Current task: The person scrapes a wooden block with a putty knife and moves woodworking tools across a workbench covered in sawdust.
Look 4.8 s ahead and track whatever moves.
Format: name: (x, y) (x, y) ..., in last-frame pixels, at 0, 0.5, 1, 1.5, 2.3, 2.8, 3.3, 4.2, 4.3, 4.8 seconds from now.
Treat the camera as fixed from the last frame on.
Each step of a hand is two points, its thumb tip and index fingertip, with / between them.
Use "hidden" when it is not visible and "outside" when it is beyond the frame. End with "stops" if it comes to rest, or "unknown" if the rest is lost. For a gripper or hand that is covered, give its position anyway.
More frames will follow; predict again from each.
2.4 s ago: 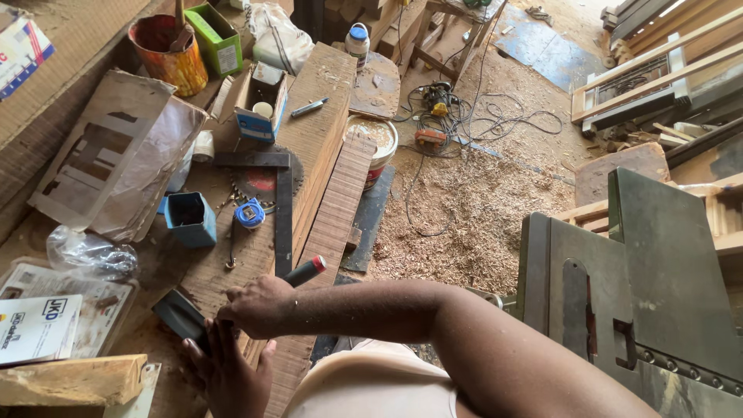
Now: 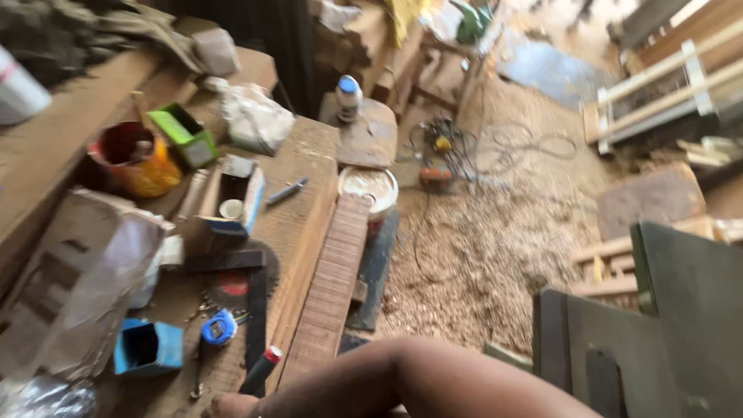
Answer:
chisel with red and black handle: (251, 385) (260, 382) (255, 397) (299, 353) (262, 351) (270, 356) (279, 373) (255, 365) (273, 382) (236, 363)
right hand: outside outside outside (262, 391)/(254, 389) (242, 388)/(243, 379) (244, 399)/(241, 393) (242, 404)/(245, 395) (228, 404)/(230, 393) outside/(231, 412) (213, 408)/(213, 398)

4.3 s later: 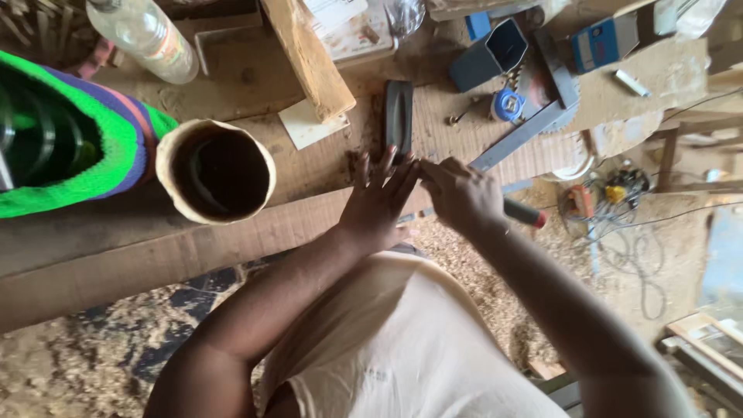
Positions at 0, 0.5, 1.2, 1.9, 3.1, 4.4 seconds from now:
chisel with red and black handle: (476, 194) (471, 147) (471, 172) (474, 106) (475, 136) (445, 148)
left hand: (411, 227)/(417, 157) (412, 196)/(409, 124) (407, 222)/(407, 150) (417, 173)/(408, 92) (417, 186)/(429, 112) (404, 208)/(411, 133)
right hand: (423, 169)/(422, 159) (417, 140)/(417, 132) (421, 121)/(434, 129) (422, 106)/(417, 98) (417, 127)/(413, 106) (387, 140)/(390, 135)

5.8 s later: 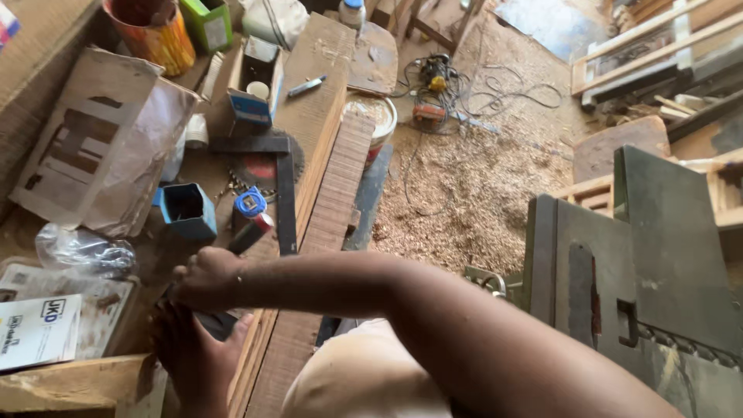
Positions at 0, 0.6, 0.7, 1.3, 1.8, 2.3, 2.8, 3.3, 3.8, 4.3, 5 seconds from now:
chisel with red and black handle: (225, 258) (213, 259) (238, 261) (258, 244) (265, 237) (266, 271) (309, 201) (297, 210) (265, 215) outside (158, 321)
dark rectangular sharpening stone: (209, 317) (209, 317) (209, 317) (209, 317) (209, 317) (209, 317) (212, 302) (203, 325) (222, 297) (220, 294) (218, 289)
left hand: (253, 327)/(180, 303) (225, 325)/(168, 302) (212, 327)/(171, 312) (204, 262)/(198, 251) (213, 267)/(206, 266) (200, 335)/(189, 335) (249, 298)/(202, 318) (239, 317)/(190, 343) (259, 304)/(208, 319) (271, 413)/(224, 416) outside
right hand: (193, 303)/(197, 299) (191, 305)/(194, 302) (205, 303)/(204, 300) (264, 222)/(242, 225) (270, 212)/(250, 219) (299, 256)/(281, 255) (330, 195)/(320, 207) (317, 203)/(307, 215) (301, 216)/(278, 221) outside (213, 302)/(186, 290)

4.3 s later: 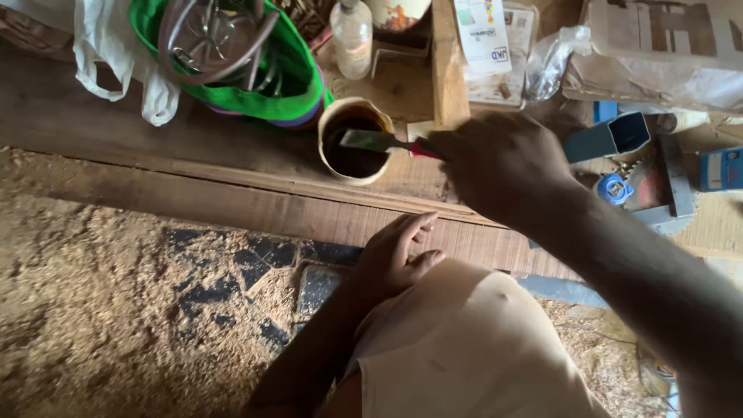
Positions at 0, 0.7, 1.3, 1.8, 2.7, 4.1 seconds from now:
chisel with red and black handle: (418, 147) (540, 149) (622, 259) (569, 245) (557, 224) (545, 231)
dark rectangular sharpening stone: (485, 166) (507, 159) stops
left hand: (441, 255)/(433, 210) (381, 128)/(382, 123) (442, 142)/(436, 142) (497, 191)/(509, 155) (486, 237)/(511, 178) (479, 250)/(502, 181)
right hand: (448, 162)/(424, 144) (565, 198)/(584, 175) (630, 311)/(648, 295) (584, 287)/(594, 272) (517, 206)/(512, 183) (518, 207)/(500, 185)

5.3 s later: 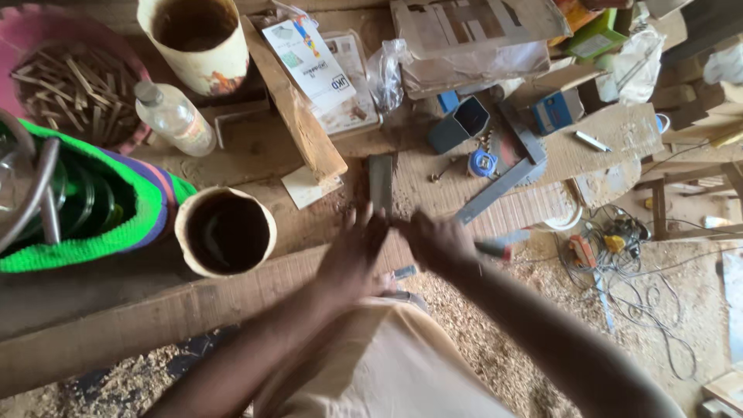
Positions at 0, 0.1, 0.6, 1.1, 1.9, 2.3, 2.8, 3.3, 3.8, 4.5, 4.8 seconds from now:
chisel with red and black handle: (447, 236) (446, 240) (445, 217) (449, 207) (453, 218) (453, 213) (446, 197) (450, 178) (447, 189) (452, 221) (452, 205)
left hand: (390, 282)/(388, 218) (382, 261)/(388, 213) (393, 244)/(389, 196) (406, 246)/(394, 184) (400, 235)/(398, 183) (390, 222)/(396, 183) (402, 258)/(388, 185) (408, 241)/(389, 173) (399, 236)/(385, 176) (398, 274)/(390, 202) (398, 254)/(390, 191)
right hand: (410, 226)/(390, 209) (410, 234)/(389, 215) (410, 209)/(396, 195) (410, 202)/(396, 189) (417, 203)/(404, 188) (409, 196)/(401, 190) (406, 193)/(394, 185) (408, 182)/(392, 173) (402, 184)/(395, 175) (405, 206)/(393, 199) (407, 196)/(394, 185)

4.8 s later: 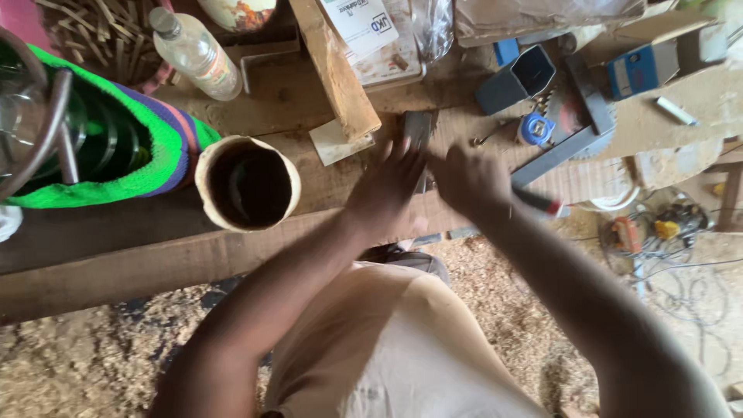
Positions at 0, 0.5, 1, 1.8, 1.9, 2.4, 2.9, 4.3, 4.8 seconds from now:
chisel with red and black handle: (485, 183) (484, 195) (480, 206) (477, 179) (482, 208) (471, 196) (478, 176) (497, 184) (494, 204)
left hand: (419, 228)/(419, 159) (411, 247)/(416, 173) (407, 238)/(415, 169) (411, 222)/(414, 154) (408, 232)/(416, 169) (418, 233)/(419, 168) (428, 206)/(423, 157) (434, 228)/(428, 170) (426, 234)/(429, 180)
right hand: (437, 168)/(424, 153) (432, 185)/(420, 170) (429, 185)/(419, 173) (426, 166)/(417, 148) (426, 189)/(416, 172) (428, 182)/(423, 160) (438, 175)/(424, 150) (450, 181)/(432, 163) (446, 191)/(429, 182)

